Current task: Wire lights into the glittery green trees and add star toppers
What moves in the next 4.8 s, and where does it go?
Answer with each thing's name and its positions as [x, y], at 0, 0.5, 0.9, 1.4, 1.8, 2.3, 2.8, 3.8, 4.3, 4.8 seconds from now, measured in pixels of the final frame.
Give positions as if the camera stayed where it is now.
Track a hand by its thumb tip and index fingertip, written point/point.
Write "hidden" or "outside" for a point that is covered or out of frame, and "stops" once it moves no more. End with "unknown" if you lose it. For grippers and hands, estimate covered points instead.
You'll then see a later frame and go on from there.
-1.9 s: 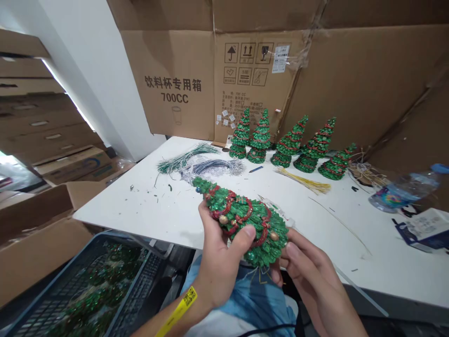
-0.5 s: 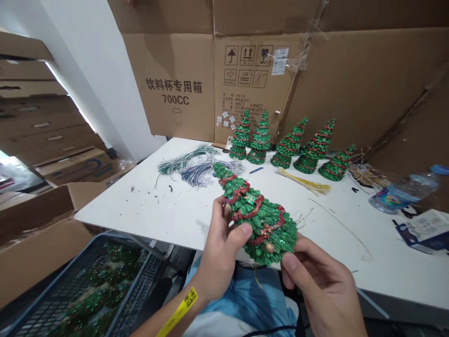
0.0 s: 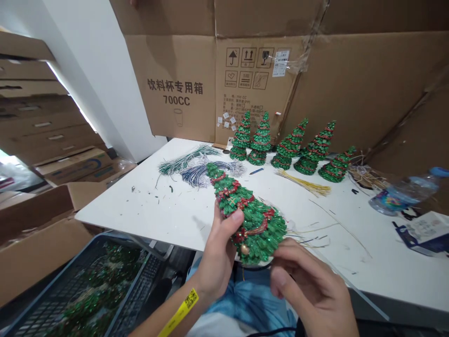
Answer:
glittery green tree with red garland: [247, 215] [218, 203] [220, 204] [229, 209] [238, 217] [249, 230] [264, 245] [266, 247] [262, 240] [259, 234]
yellow and white LED wire: [342, 225] [342, 225] [342, 225] [342, 226] [403, 187] hidden hidden [394, 237] hidden [395, 293]
left hand: [242, 206]/[239, 193] [212, 200]/[221, 192] [220, 202]/[222, 188] [226, 203]/[226, 190] [234, 205]/[231, 188] [252, 219]/[248, 199] [258, 228]/[278, 228] [261, 230]/[278, 243] unknown
right hand: [272, 266]/[267, 264] [400, 220]/[397, 233] [349, 219]/[350, 223] [348, 232]/[351, 235] [381, 212]/[387, 218] [342, 225]/[345, 228] [312, 230]/[308, 229] [291, 230]/[300, 235] [304, 230]/[320, 235] [322, 268]/[343, 276]

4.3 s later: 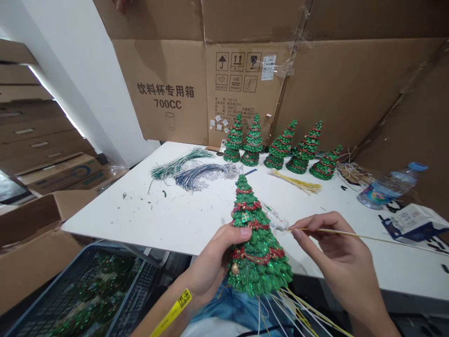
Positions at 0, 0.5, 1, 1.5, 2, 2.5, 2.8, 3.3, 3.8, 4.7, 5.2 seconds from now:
glittery green tree with red garland: [254, 242] [251, 236] [251, 236] [250, 235] [250, 233] [251, 234] [250, 234] [239, 220] stops
yellow and white LED wire: [366, 238] [359, 286] [342, 293] [330, 295] [322, 307] [319, 299] [347, 285] [331, 279] [334, 239] [237, 201] [244, 214]
right hand: [294, 229]/[309, 233] [311, 266]/[327, 272] [304, 265]/[306, 274] [299, 272]/[302, 276] [293, 274]/[290, 285] [283, 272]/[285, 281] [283, 263]/[283, 268] [282, 266]/[284, 261] [256, 269]/[245, 239] [256, 260]/[246, 263] [258, 251]/[256, 248]

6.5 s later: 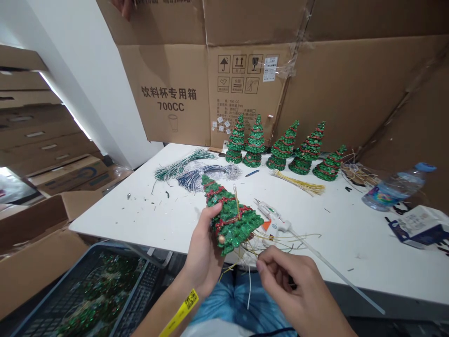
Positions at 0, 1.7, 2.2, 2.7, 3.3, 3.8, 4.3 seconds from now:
glittery green tree with red garland: [230, 214] [229, 217] [233, 219] [238, 222] [250, 233] [252, 237] [254, 239]
yellow and white LED wire: [249, 249] [253, 281] [254, 283] [262, 285] hidden hidden hidden
left hand: [224, 206]/[232, 208] [220, 200]/[232, 208] [238, 211]/[243, 218] [248, 219]/[250, 218] [262, 236]/[261, 233] [266, 244]/[266, 237] [272, 250]/[266, 234]
right hand: [257, 263]/[263, 285] [246, 263]/[255, 286] [266, 263]/[265, 277] [268, 269]/[258, 254] [262, 255]/[256, 280] [259, 264]/[259, 285] [267, 266]/[270, 291]

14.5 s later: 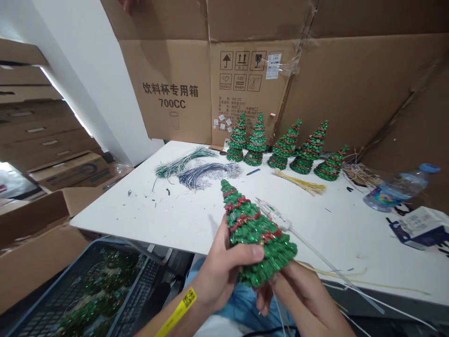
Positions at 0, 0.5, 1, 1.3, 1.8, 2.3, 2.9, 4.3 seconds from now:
glittery green tree with red garland: [255, 236] [219, 211] [208, 208] [194, 201] [171, 193] [190, 197] [196, 198] [195, 198]
white hot glue gun: [278, 218] [278, 218] [272, 222] [278, 206] [290, 215] [273, 242] [267, 241] hidden
left hand: [265, 247]/[253, 215] [218, 204]/[218, 205] [209, 203]/[200, 192] [195, 196]/[189, 194] [176, 185]/[169, 182] [193, 190]/[181, 188] [200, 193]/[184, 181] [206, 197]/[183, 191]

